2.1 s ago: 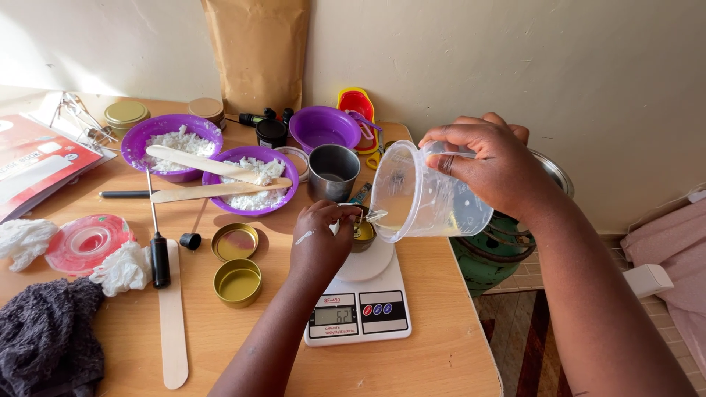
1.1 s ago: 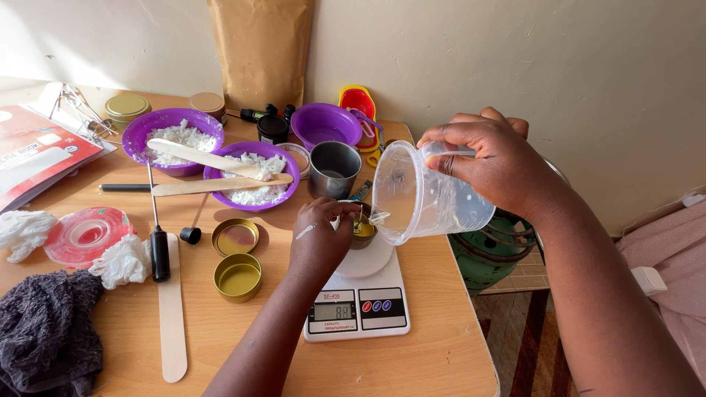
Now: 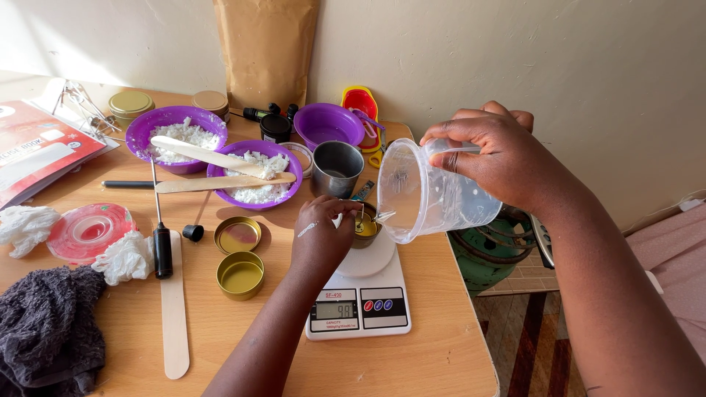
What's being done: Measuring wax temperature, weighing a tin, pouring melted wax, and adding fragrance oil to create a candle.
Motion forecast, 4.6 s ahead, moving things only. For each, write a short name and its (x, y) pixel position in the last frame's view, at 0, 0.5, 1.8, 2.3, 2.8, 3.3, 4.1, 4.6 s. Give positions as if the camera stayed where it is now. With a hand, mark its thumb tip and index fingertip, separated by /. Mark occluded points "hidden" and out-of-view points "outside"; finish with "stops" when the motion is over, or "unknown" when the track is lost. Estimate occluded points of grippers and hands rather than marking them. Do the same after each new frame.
clear plastic measuring jug: (437, 190) (437, 190) (434, 190) (430, 178) (430, 171) (424, 175) (422, 180) (421, 184)
left hand: (350, 214)/(358, 207) (350, 213)/(358, 206) (349, 213)/(357, 206) (349, 212)/(361, 206) (349, 212)/(361, 205) (351, 212)/(362, 205) (337, 208)/(339, 207) (348, 216)/(360, 207)
right hand: (429, 158)/(417, 136) (430, 156)/(418, 135) (429, 161)/(416, 139) (433, 158)/(418, 137) (431, 154)/(417, 129) (428, 163)/(411, 132) (428, 171)/(411, 139) (425, 173)/(409, 147)

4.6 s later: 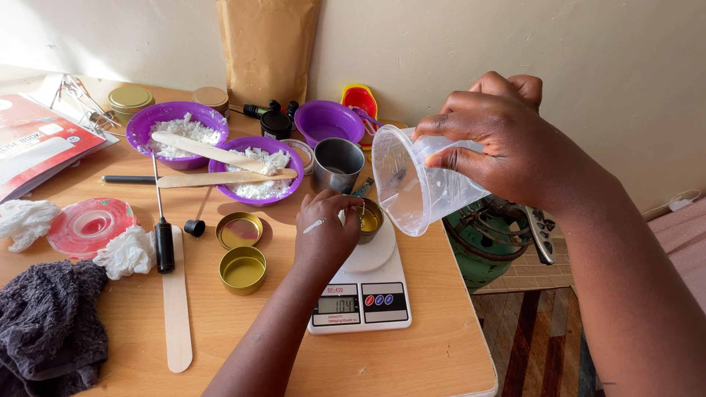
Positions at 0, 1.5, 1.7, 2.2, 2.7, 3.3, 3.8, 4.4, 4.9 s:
clear plastic measuring jug: (426, 179) (419, 181) (422, 183) (417, 186) (415, 186) (436, 193) (433, 205) (446, 207) (456, 210)
right hand: (430, 167)/(414, 142) (426, 168)/(406, 147) (425, 169)/(408, 149) (422, 173)/(404, 152) (417, 177)/(403, 153) (476, 180)/(473, 164) (497, 204)/(493, 187) (512, 223)/(506, 210) (519, 234)/(517, 222)

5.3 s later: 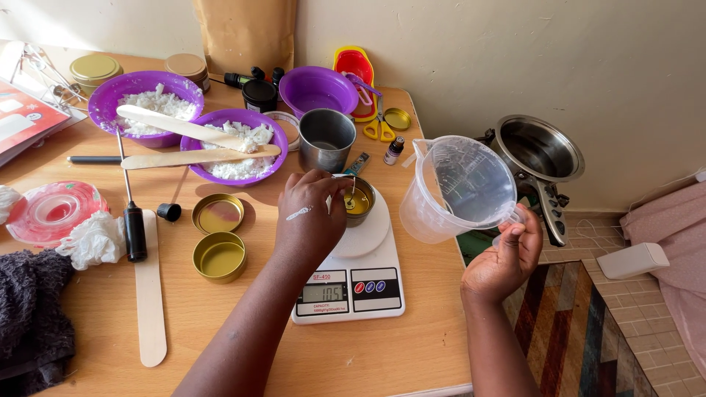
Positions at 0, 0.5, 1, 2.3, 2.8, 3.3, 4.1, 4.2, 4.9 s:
right hand: (524, 222)/(527, 211) (518, 222)/(520, 212) (514, 221)/(515, 210) (497, 214)/(496, 208) (440, 224)/(455, 212) (365, 168)/(365, 147) (365, 176)/(356, 166) (365, 177)/(357, 166) (362, 180)/(358, 176)

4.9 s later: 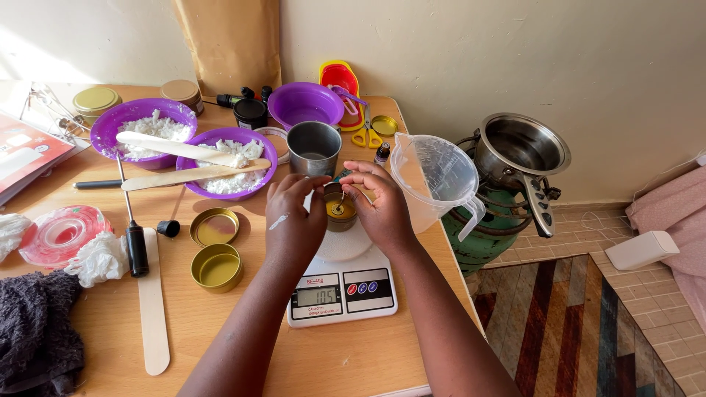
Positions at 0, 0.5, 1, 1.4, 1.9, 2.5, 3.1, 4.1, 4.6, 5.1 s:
left hand: (318, 190)/(328, 182) (304, 184)/(316, 175) (305, 187)/(318, 177) stops

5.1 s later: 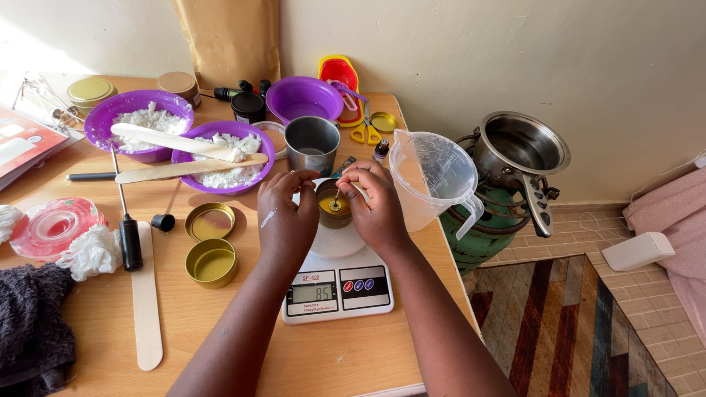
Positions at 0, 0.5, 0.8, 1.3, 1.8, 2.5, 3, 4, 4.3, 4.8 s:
left hand: (305, 184)/(319, 176) (308, 186)/(322, 177) (308, 187)/(321, 178) (308, 186)/(322, 177) (308, 186)/(321, 178) (308, 187)/(322, 177) (307, 186)/(321, 177) (309, 187)/(322, 178) (308, 186)/(321, 178) (325, 198)/(337, 185)

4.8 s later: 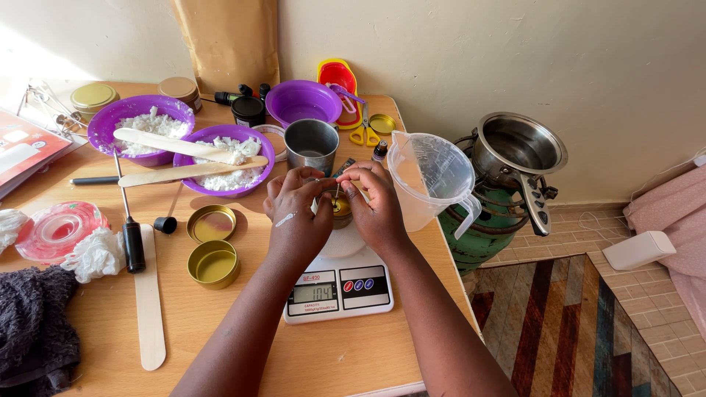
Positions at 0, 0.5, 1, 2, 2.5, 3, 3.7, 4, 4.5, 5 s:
left hand: (325, 198)/(336, 186) (332, 198)/(336, 188) (327, 200)/(335, 191) (345, 219)/(326, 167) (353, 218)/(330, 170) (299, 178)/(300, 165) (283, 191)/(298, 175) (286, 186)/(299, 172) (264, 186)/(278, 169) (276, 200)/(285, 193)

